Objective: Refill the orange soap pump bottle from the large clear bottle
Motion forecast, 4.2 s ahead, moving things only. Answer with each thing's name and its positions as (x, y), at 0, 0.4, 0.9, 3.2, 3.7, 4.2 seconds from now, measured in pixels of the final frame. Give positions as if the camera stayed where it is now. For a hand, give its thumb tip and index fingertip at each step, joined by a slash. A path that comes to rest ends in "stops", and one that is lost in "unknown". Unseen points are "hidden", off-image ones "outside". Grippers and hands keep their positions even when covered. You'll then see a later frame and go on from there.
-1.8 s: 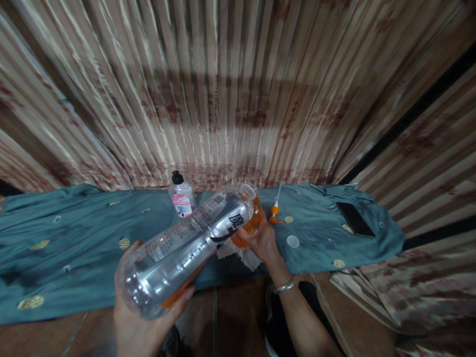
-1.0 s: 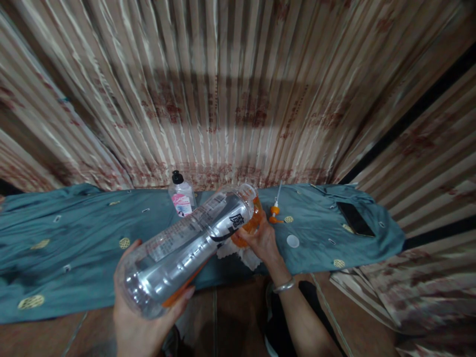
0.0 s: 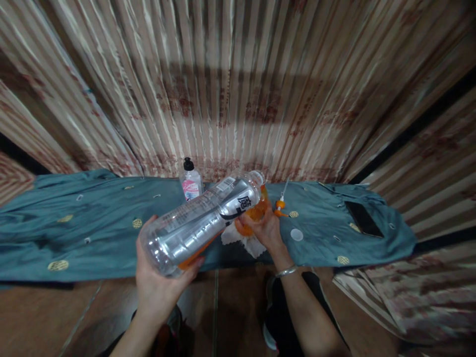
large clear bottle with silver label: (203, 222) (206, 220) (205, 218) (198, 229) stops
left hand: (199, 256)/(157, 219) (200, 252)/(162, 218) (201, 249)/(164, 223) (195, 249)/(161, 227) stops

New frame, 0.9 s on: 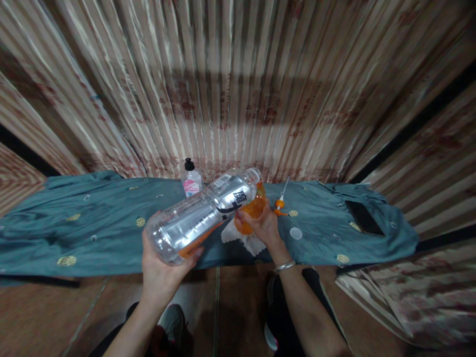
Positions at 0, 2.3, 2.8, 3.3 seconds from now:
large clear bottle with silver label: (205, 215) (198, 226) stops

